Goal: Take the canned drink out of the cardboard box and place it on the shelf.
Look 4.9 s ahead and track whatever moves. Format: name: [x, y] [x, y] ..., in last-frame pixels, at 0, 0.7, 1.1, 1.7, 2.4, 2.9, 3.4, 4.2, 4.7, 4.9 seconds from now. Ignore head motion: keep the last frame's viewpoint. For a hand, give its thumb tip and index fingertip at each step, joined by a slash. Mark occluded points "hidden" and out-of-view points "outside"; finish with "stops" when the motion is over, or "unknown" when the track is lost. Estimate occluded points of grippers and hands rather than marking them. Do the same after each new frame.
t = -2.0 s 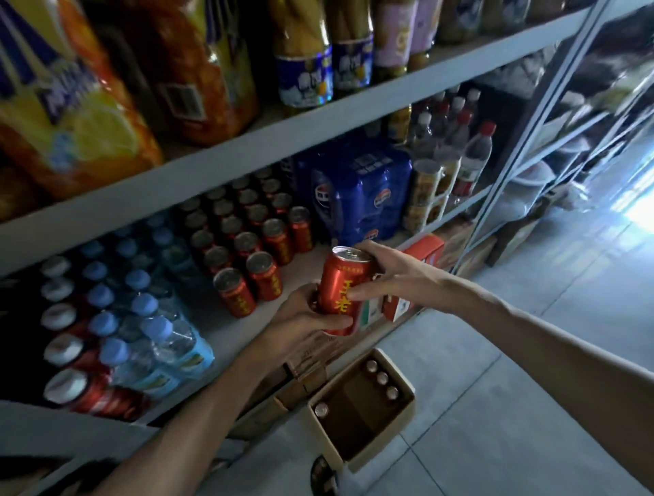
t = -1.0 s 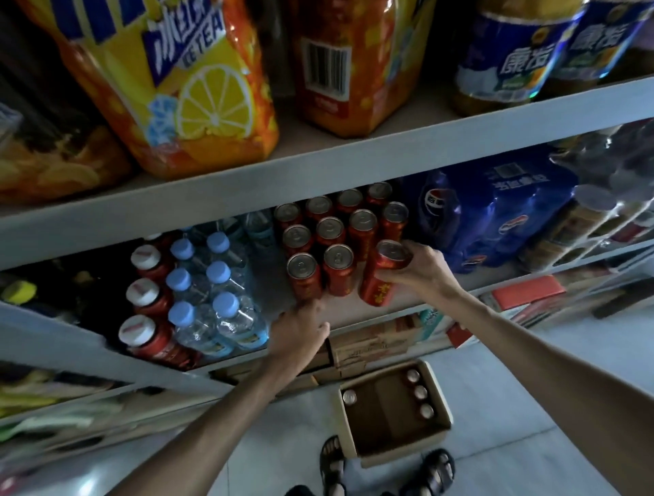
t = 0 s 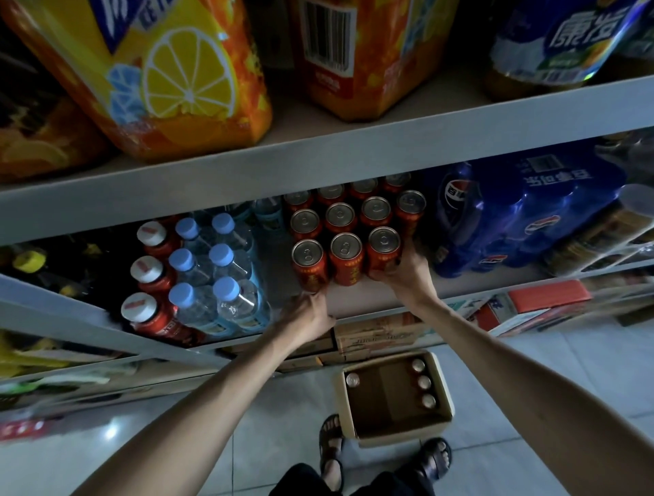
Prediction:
red drink can: [353, 380] [353, 380] [353, 380] [353, 380] [353, 382] [367, 390] [413, 401] [443, 364] [441, 300] [433, 291]
left hand: [332, 318]/[326, 288] [335, 322]/[330, 293] [337, 349]/[343, 318] [355, 412]/[353, 398] [349, 391]/[342, 364] [350, 395]/[350, 366] [406, 413]/[407, 388] [458, 396]/[436, 328] [450, 339]/[431, 286] [400, 322]/[381, 293]
right hand: [368, 277]/[387, 238] [367, 274]/[391, 241] [421, 338]/[422, 318] [401, 454]/[401, 439] [350, 389]/[351, 374] [361, 393]/[372, 383] [417, 393]/[423, 377] [441, 347]/[448, 312] [424, 302]/[449, 285] [422, 292]/[448, 268]

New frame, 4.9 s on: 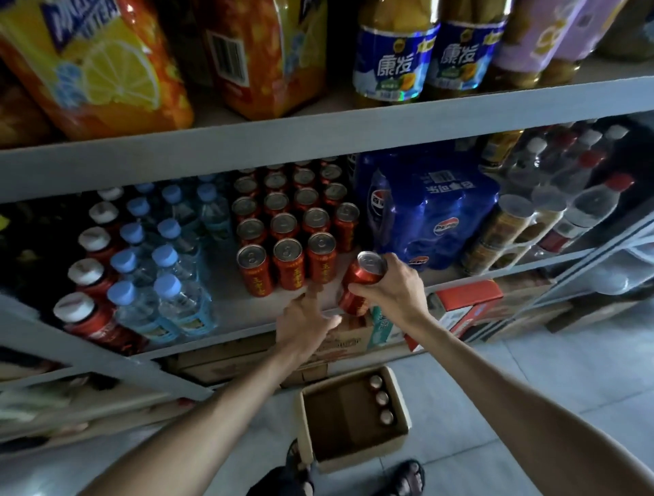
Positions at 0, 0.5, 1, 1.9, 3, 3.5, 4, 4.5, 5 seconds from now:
red drink can: [361, 282] [351, 260] [353, 257] [350, 251] [356, 250] stops
red drink can: [386, 417] [386, 417] [386, 417] [386, 417] [386, 417] [386, 417] [386, 414] [373, 420] [400, 399]
left hand: [335, 314]/[319, 289] [274, 316]/[240, 289] [279, 317]/[246, 296] [279, 316]/[242, 294] [369, 370]/[368, 361] [377, 409]/[375, 390] [351, 397]/[357, 373] [353, 399]/[359, 384] [394, 406]/[399, 397]
right hand: [351, 284]/[374, 263] [343, 278]/[361, 241] [347, 275]/[363, 240] [361, 263]/[360, 227] [410, 378]/[402, 365] [403, 440]/[406, 434] [385, 415]/[389, 408] [370, 419]/[384, 417] [409, 399]/[409, 388]

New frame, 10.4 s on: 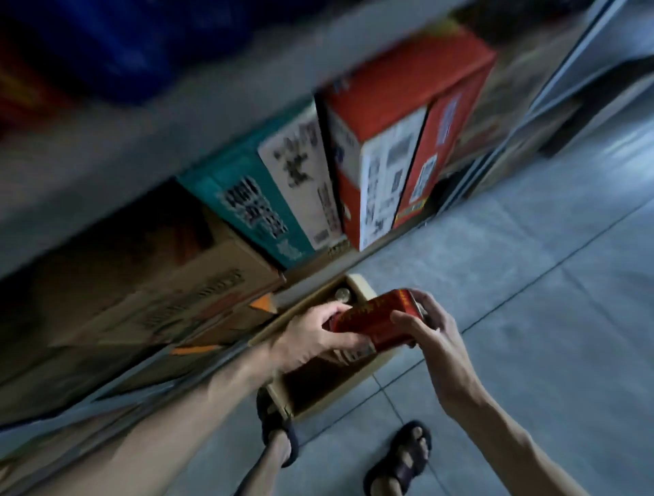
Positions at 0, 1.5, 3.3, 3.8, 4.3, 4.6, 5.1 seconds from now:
red drink can: [374, 322] outside hidden hidden hidden hidden hidden
red drink can: [343, 296] [343, 296] [343, 296] [339, 306] [334, 317] [346, 329] [397, 302]
left hand: [364, 348]/[359, 321] outside [323, 330]/[316, 303] [315, 320]/[308, 289] [319, 323]/[316, 290] [341, 352]/[346, 316] [408, 367]/[399, 299]
right hand: [395, 322]/[390, 300] outside [380, 346]/[375, 328] unknown

